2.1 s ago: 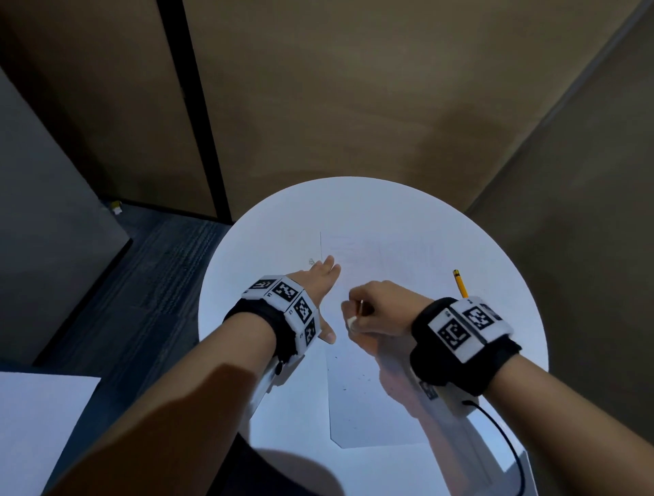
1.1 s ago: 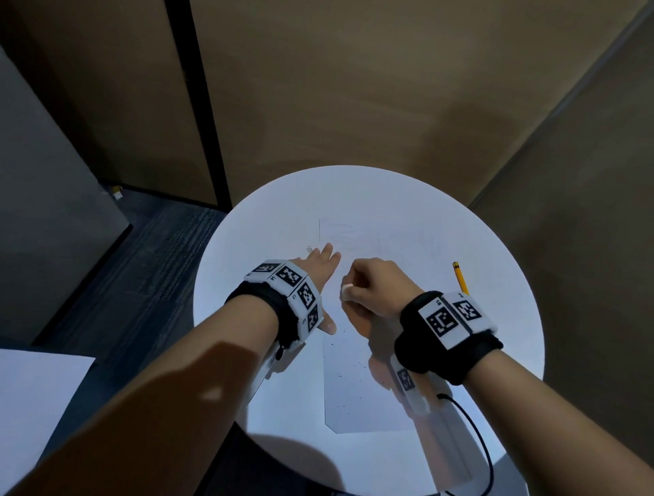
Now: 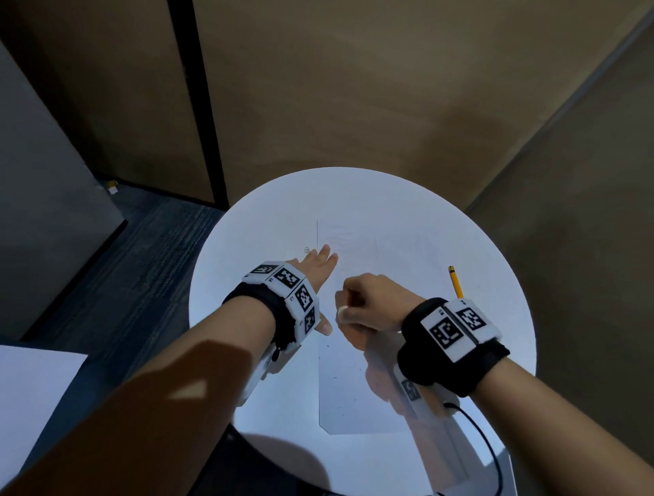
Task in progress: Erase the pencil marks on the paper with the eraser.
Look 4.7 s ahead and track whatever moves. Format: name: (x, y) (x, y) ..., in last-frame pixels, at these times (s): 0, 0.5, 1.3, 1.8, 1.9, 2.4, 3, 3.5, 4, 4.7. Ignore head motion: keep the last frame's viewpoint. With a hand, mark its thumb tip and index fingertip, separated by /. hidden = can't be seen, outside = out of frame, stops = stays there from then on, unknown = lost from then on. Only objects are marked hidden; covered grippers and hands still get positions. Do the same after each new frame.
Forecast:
small white eraser: (341, 313) (368, 294) (341, 295) (339, 308) (335, 286) (327, 310) (324, 304) (333, 292) (340, 306) (345, 295)
right hand: (337, 311)/(349, 308) (363, 290)/(369, 288) (341, 287)/(342, 290) (336, 303)/(344, 302) (333, 283)/(338, 282) (325, 306)/(331, 304) (320, 300)/(324, 295) (330, 290)/(332, 289) (340, 299)/(347, 304) (343, 287)/(349, 291)

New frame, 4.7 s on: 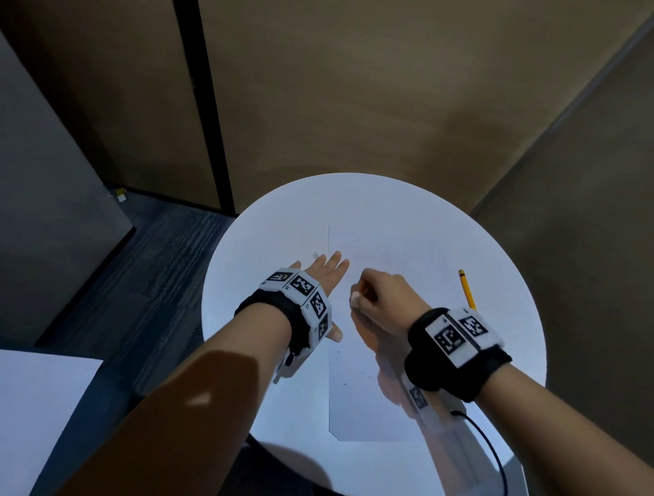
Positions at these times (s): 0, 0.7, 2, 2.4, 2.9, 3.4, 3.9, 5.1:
small white eraser: (355, 299) (359, 298) (375, 307) (369, 309) (366, 302) (369, 323) (365, 301) (379, 307)
left hand: (338, 337)/(346, 258) (337, 338)/(345, 259) (343, 331)/(364, 258) stops
right hand: (352, 291)/(358, 295) (359, 288)/(362, 292) (370, 300)/(376, 301) (367, 300)/(371, 302) (363, 293)/(369, 299) (364, 315)/(373, 318) (362, 291)/(367, 295) (377, 295)/(383, 302)

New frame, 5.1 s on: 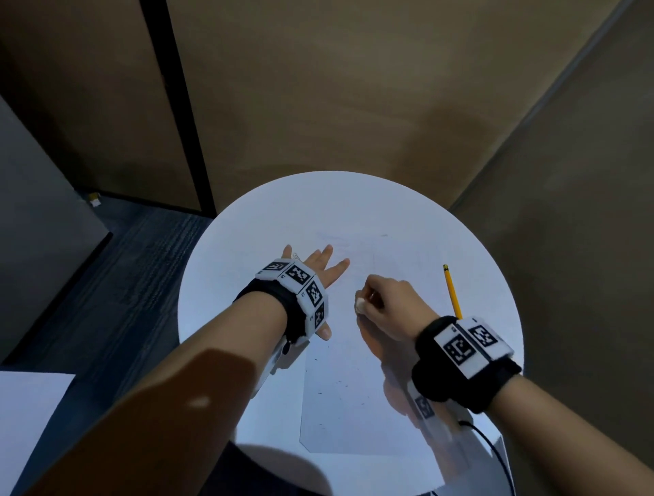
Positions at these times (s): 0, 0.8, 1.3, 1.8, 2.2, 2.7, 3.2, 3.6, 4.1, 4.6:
small white eraser: (360, 306) (365, 325) (378, 304) (369, 313) (371, 323) (366, 300) (364, 318) (360, 324) (373, 303) (378, 296)
right hand: (358, 294)/(363, 301) (362, 314)/(371, 321) (375, 302)/(384, 305) (366, 304)/(375, 310) (367, 313)/(376, 319) (364, 289)/(369, 293) (361, 308)/(369, 314) (356, 313)/(365, 320) (372, 299)/(378, 302) (377, 289)/(380, 293)

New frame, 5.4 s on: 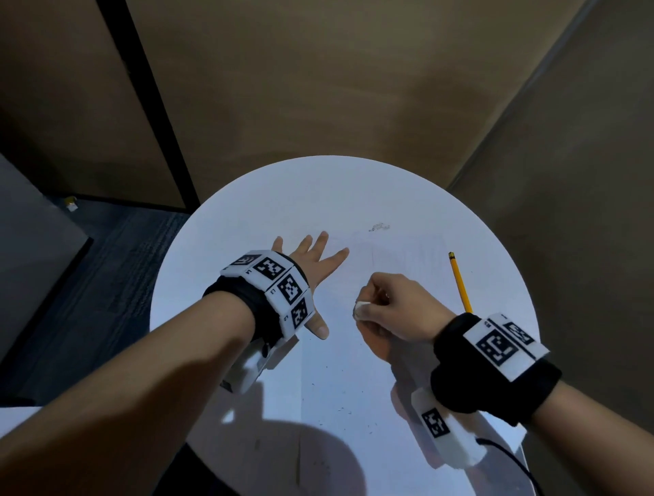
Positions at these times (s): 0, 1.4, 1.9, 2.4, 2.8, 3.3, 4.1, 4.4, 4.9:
small white eraser: (361, 310) (350, 316) (355, 308) (360, 288) (357, 303) (359, 320) (360, 300) (360, 300) (360, 326)
right hand: (351, 306)/(361, 305) (346, 304)/(355, 314) (350, 299)/(358, 306) (357, 279)/(362, 284) (352, 290)/(359, 296) (353, 304)/(364, 310) (359, 286)/(365, 291) (359, 288)/(363, 293) (354, 310)/(363, 314)

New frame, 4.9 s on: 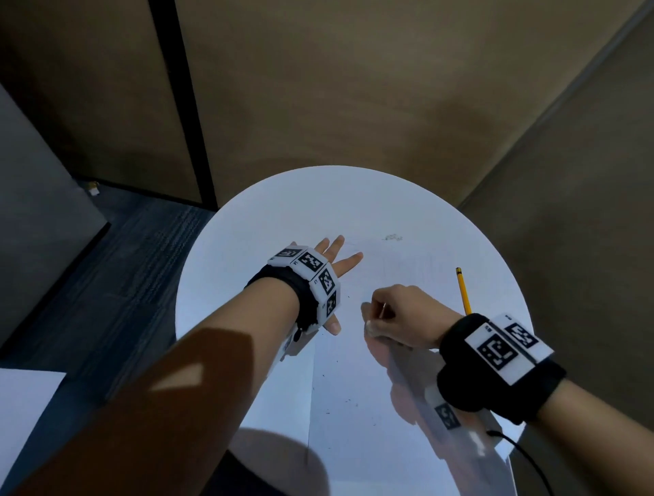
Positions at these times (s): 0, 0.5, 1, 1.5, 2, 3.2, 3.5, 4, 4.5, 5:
small white eraser: (370, 327) (350, 300) (349, 323) (349, 298) (349, 308) (334, 306) (334, 301) (329, 313) (371, 289) (338, 320)
left hand: (333, 333)/(361, 252) (334, 331)/(361, 250) (335, 333)/(361, 251) (335, 331)/(360, 250) (337, 290)/(351, 248) (339, 289)/(351, 248) (336, 290)/(352, 248) (336, 290)/(351, 248) (335, 274)/(349, 245) (336, 275)/(348, 245)
right hand: (365, 312)/(374, 316) (350, 286)/(354, 289) (348, 311)/(356, 315) (349, 292)/(350, 295) (347, 296)/(353, 298) (336, 295)/(343, 303) (334, 291)/(337, 298) (331, 293)/(327, 305) (369, 282)/(377, 286) (338, 310)/(345, 314)

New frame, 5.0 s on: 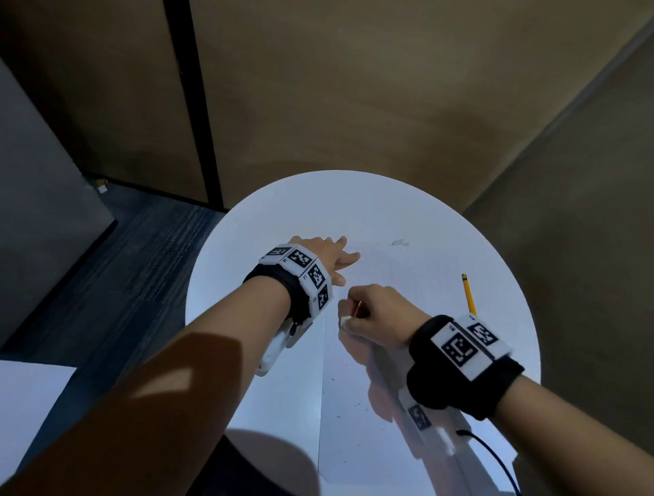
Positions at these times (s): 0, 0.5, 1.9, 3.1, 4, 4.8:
small white eraser: (344, 322) (337, 297) (381, 282) (363, 284) (357, 307) (406, 302)
right hand: (344, 312)/(352, 317) (339, 289)/(340, 291) (377, 280)/(381, 280) (362, 280)/(368, 284) (359, 291)/(364, 297) (404, 298)/(410, 300)

